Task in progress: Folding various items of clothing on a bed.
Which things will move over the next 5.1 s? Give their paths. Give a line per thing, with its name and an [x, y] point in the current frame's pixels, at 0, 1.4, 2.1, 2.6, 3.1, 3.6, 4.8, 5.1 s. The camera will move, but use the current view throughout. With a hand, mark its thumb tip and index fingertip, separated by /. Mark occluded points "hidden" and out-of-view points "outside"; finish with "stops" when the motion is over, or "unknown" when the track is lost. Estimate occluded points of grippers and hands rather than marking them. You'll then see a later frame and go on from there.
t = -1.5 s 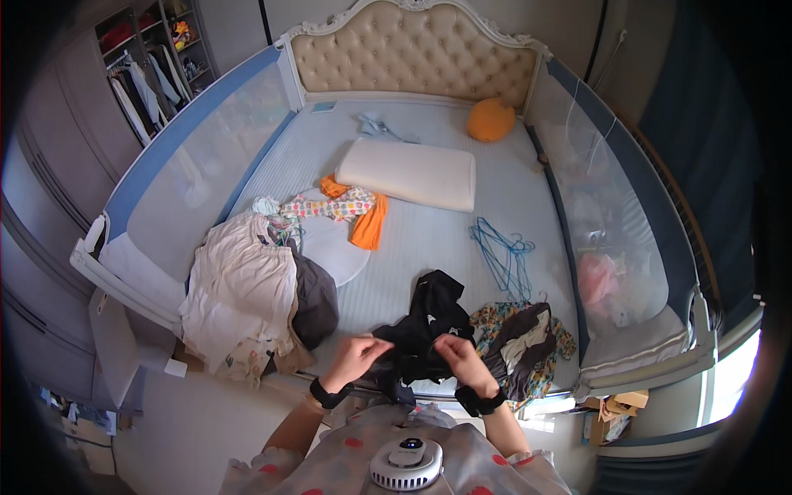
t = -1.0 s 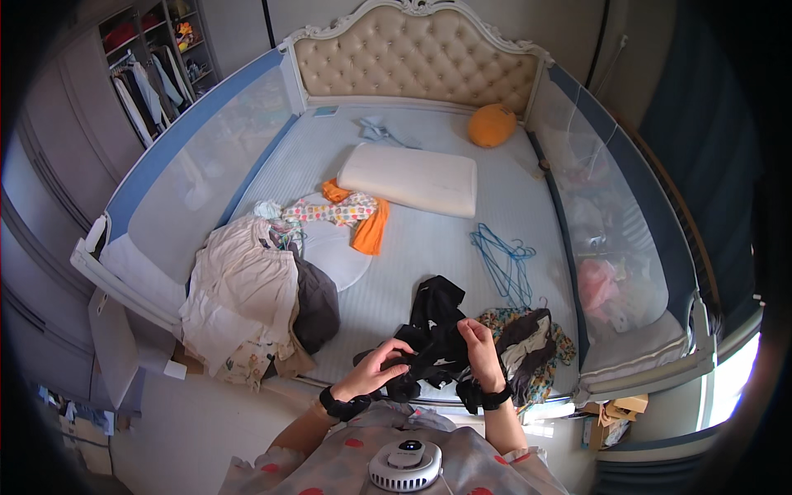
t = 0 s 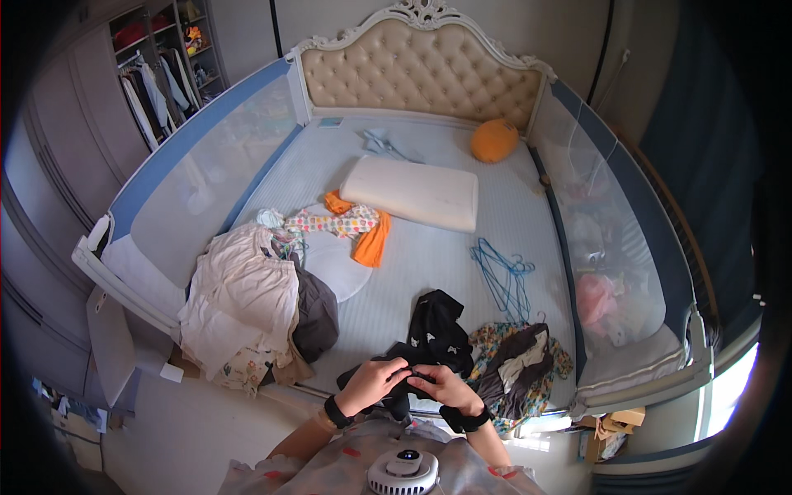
black shirt with white animal print: [396, 386] [398, 380] [395, 373] [398, 377] [380, 381] [395, 389] stops
left hand: [409, 372]/[407, 363] [376, 357]/[372, 346] [349, 345]/[347, 347] [351, 367]/[345, 369] [343, 368]/[367, 354] [387, 366]/[387, 363] [401, 366]/[400, 364] [402, 370]/[398, 364]
right hand: [409, 380]/[405, 372] [435, 357]/[435, 349] [451, 349]/[445, 349] [456, 337]/[453, 340] [435, 391]/[429, 385] [412, 372]/[409, 367] [411, 363]/[411, 356] [411, 363]/[410, 359]

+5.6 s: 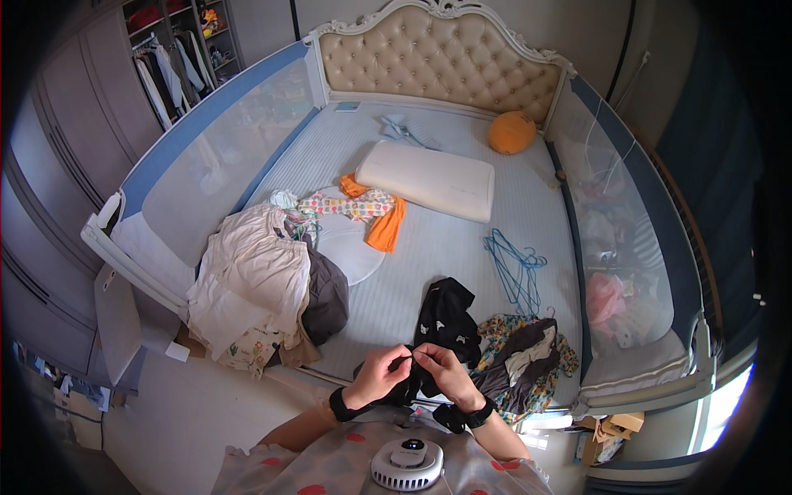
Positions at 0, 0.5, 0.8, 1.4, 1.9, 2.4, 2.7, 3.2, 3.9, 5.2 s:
black shirt with white animal print: [407, 386] [409, 385] [409, 384] [410, 383] [409, 384] [411, 385] [409, 384] [403, 372] [410, 365] [426, 323]
left hand: [412, 360]/[407, 359] [415, 357]/[412, 354] [415, 353]/[412, 354] [413, 355]/[411, 353] [412, 358]/[408, 353] [416, 362]/[410, 353] [416, 363]/[412, 358] [381, 356]/[388, 354] [381, 369]/[377, 366] [389, 288]/[387, 273]
right hand: [415, 354]/[409, 356] [419, 350]/[412, 353] [419, 349]/[415, 353] [421, 347]/[411, 354] [421, 346]/[416, 352] [419, 348]/[416, 350] [419, 347]/[413, 355] [444, 352]/[440, 344] [448, 365]/[452, 348] [476, 288]/[463, 276]

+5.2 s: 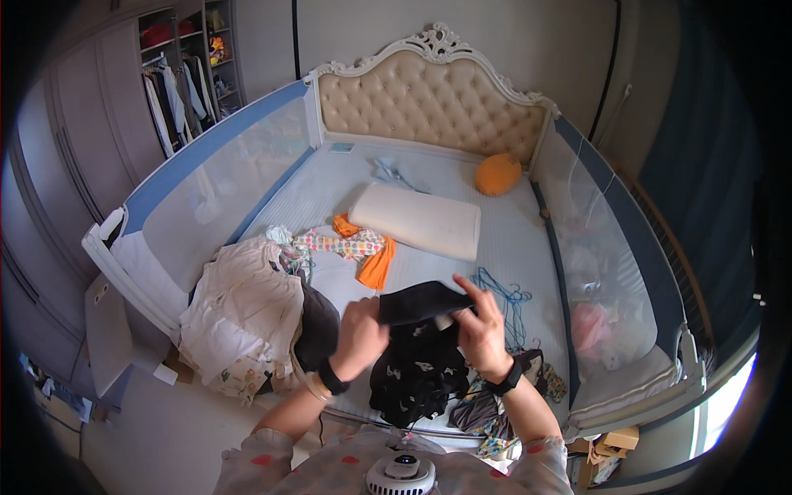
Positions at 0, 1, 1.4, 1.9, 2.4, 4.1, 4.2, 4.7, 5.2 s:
black shirt with white animal print: [418, 346] [404, 320] [404, 321] [407, 317] [411, 324] [420, 313] [421, 312] [417, 300] [434, 322]
left hand: [383, 316]/[383, 302] [341, 260]/[350, 247] [348, 259]/[355, 239] [346, 255]/[356, 234] [349, 264]/[353, 236] [346, 215]/[350, 212] [345, 211]/[349, 211] [337, 201]/[339, 202] [336, 258]/[337, 261]
right hand: [463, 314]/[452, 302] [477, 282]/[474, 276] [499, 292]/[487, 286] [531, 284]/[528, 275] [539, 282]/[537, 272] [533, 275]/[542, 266] [530, 281]/[531, 271] [525, 278]/[533, 269] [552, 293]/[551, 292]

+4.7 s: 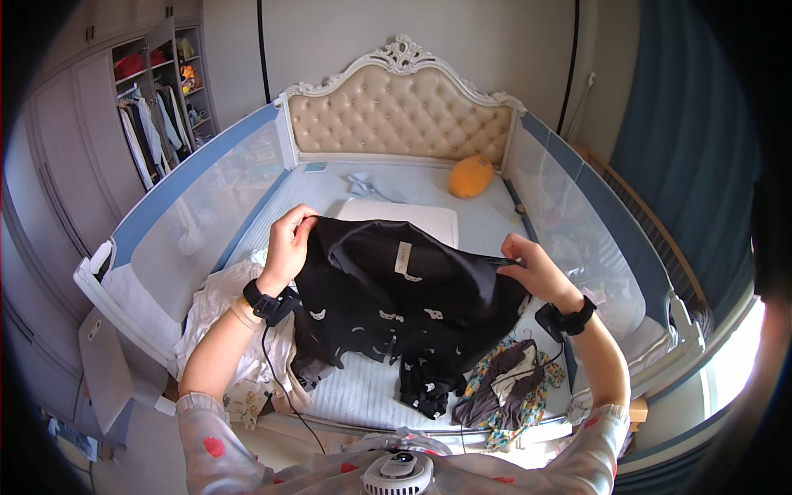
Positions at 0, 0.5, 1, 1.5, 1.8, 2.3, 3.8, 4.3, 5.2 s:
black shirt with white animal print: [398, 299] [415, 317] [400, 329] [391, 352] [399, 352] [399, 364] [399, 348] stops
left hand: [314, 216]/[316, 216] [318, 268]/[319, 270] [336, 250]/[338, 250] [364, 309]/[359, 297] [391, 385]/[397, 383] [395, 394]/[394, 391] [397, 397]/[394, 396] [398, 395]/[396, 395] [399, 390]/[399, 391]
right hand: [499, 267]/[506, 257] [526, 277]/[525, 276] [486, 271]/[486, 269] [451, 305]/[450, 298] [408, 386]/[403, 386] [400, 405]/[410, 401] [406, 395]/[412, 395] [402, 394]/[407, 391] [400, 394]/[403, 393]

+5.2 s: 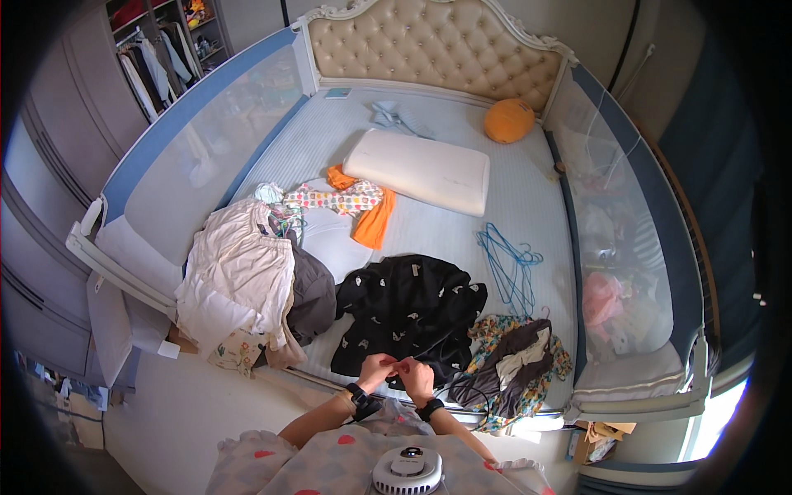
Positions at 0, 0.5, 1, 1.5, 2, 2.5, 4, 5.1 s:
black shirt with white animal print: [408, 316] [410, 315] [405, 316] [403, 331] [405, 315] [421, 351] [421, 346] [398, 351]
left hand: [398, 359]/[398, 359] [391, 360]/[392, 358] [391, 371]/[387, 359] [375, 333]/[375, 332] [373, 301]/[374, 275] [398, 368]/[423, 348] [326, 339]/[336, 312] [281, 291]/[275, 279]
right hand: [398, 364]/[402, 363] [399, 364]/[401, 362] [404, 371]/[405, 379] [442, 296]/[445, 289] [440, 296]/[445, 291] [450, 324]/[464, 318] [561, 294]/[555, 298] [524, 306]/[526, 300]

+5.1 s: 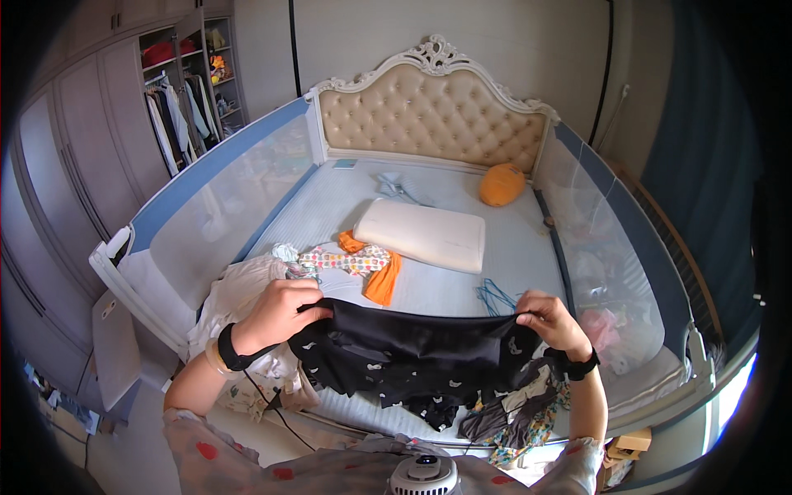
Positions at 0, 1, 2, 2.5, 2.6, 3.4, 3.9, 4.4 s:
black shirt with white animal print: [418, 356] [423, 355] [413, 328] [423, 355] [420, 362] [436, 330] [446, 339] [427, 310]
left hand: [324, 310]/[320, 300] [323, 298]/[328, 289] [397, 272]/[405, 264] [423, 287]/[434, 277] [434, 301]/[438, 295] [401, 314]/[401, 310] [409, 325]/[413, 320] [320, 280]/[313, 273]
right hand: [515, 317]/[518, 315] [530, 309]/[530, 316] [453, 302]/[449, 297] [440, 312]/[439, 301] [435, 310]/[434, 288] [434, 281]/[444, 259] [466, 283]/[470, 257] [534, 247]/[528, 225]

